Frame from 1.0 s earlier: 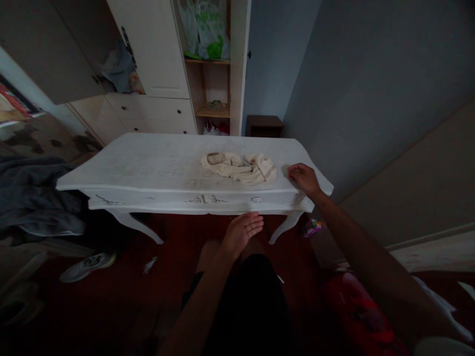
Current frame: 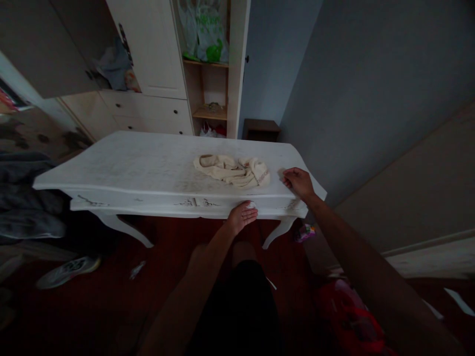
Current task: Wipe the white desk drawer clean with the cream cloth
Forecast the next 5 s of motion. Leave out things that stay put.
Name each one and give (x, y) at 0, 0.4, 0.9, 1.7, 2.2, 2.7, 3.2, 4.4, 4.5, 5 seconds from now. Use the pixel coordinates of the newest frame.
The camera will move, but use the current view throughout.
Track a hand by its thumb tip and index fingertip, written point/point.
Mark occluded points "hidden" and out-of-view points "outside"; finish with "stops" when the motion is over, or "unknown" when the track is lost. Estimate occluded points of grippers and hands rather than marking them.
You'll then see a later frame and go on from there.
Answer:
cream cloth: (232, 170) (232, 170) (232, 170) (232, 170) (232, 170) (232, 170) (232, 170) (232, 170) (226, 169) (233, 201)
white desk drawer: (250, 206) (252, 208) (253, 217) (253, 236) (255, 243) (255, 246) (255, 252) stops
left hand: (249, 203)/(253, 206) (250, 208)/(253, 213) (251, 226)/(257, 231) (255, 259)/(261, 267) (258, 278)/(261, 285) (260, 285)/(260, 292) (259, 294)/(263, 302) stops
right hand: (282, 172)/(284, 174) (284, 171)/(285, 174) (285, 173)/(286, 174) (285, 173)/(286, 175) (283, 171)/(286, 175) (284, 173)/(285, 175) (282, 174)/(284, 176) (213, 182)/(218, 155) (213, 178)/(220, 159) (247, 207)/(235, 196)

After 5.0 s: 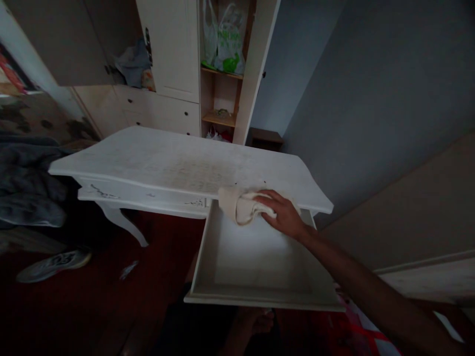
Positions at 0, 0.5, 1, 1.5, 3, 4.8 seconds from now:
cream cloth: (245, 205) (271, 233) (272, 225) (254, 218) (267, 268) hidden
white desk drawer: (260, 258) (256, 256) (254, 255) (257, 255) (257, 254) (251, 255)
right hand: (261, 212)/(251, 200) (279, 240)/(283, 220) (268, 227)/(279, 215) (245, 216)/(258, 206) (270, 286)/(264, 286) unknown

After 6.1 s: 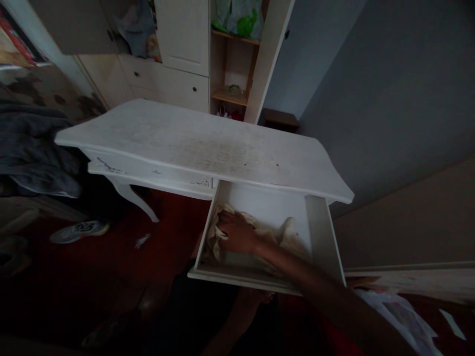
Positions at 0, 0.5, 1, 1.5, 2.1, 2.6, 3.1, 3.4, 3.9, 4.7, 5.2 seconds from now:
cream cloth: (245, 231) (240, 244) (239, 236) (233, 240) (257, 255) (295, 257) (304, 251) (309, 248) (301, 231) (308, 254) (289, 247)
white desk drawer: (267, 239) (269, 239) (271, 240) (271, 241) (267, 236) (260, 237) stops
right hand: (219, 241)/(219, 235) (230, 220)/(229, 220) (216, 183)/(219, 180) (195, 242)/(211, 226) (242, 289)/(238, 261) (303, 290)/(286, 266) unknown

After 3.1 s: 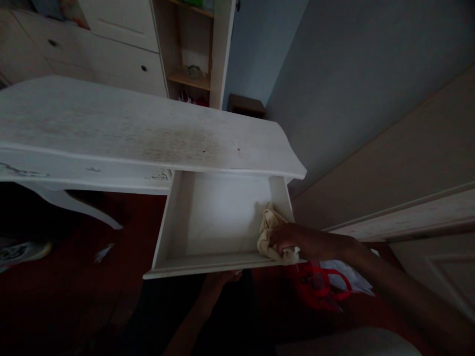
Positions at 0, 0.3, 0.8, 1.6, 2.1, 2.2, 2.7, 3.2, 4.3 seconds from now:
cream cloth: (266, 229) (271, 225) (266, 211) (271, 230) (257, 228) (256, 226) (245, 192) (195, 188) (208, 239)
white desk drawer: (225, 224) (225, 224) (226, 224) (224, 225) (226, 223) (226, 223) (231, 224) stops

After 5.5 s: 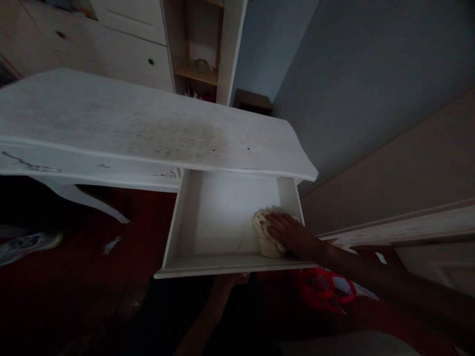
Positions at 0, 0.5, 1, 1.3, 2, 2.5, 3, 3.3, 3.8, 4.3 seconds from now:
cream cloth: (269, 231) (268, 223) (260, 191) (253, 187) (200, 184) (190, 242) (191, 201) (178, 240) (239, 262) hidden
left hand: (244, 270)/(245, 268) (245, 270)/(246, 269) (245, 270)/(244, 267) (246, 270)/(245, 268) (245, 270)/(244, 267) (244, 269)/(244, 267) (244, 269)/(245, 266) (245, 268)/(246, 264) (239, 258)/(241, 256) (243, 268)/(246, 268)
right hand: (276, 232)/(268, 231) (278, 224)/(268, 220) (273, 199)/(265, 184) (260, 198)/(261, 180) (201, 194)/(203, 175) (201, 246)/(196, 238) (199, 205)/(198, 177) (189, 246)/(171, 223) (260, 272)/(250, 273) unknown

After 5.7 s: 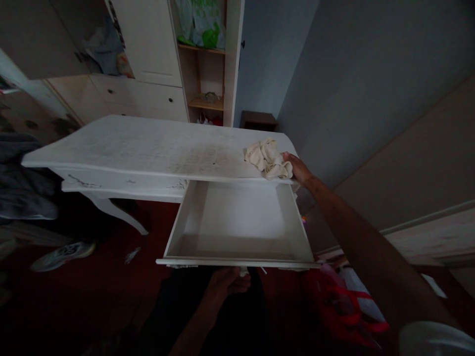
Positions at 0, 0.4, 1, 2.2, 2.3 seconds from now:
white desk drawer: (239, 226) (240, 226) (241, 220) (240, 192) (240, 190)
left hand: (239, 266)/(246, 272) (240, 263)/(249, 272) (241, 247)/(249, 258) (239, 192)/(243, 196) (239, 190)/(243, 193)

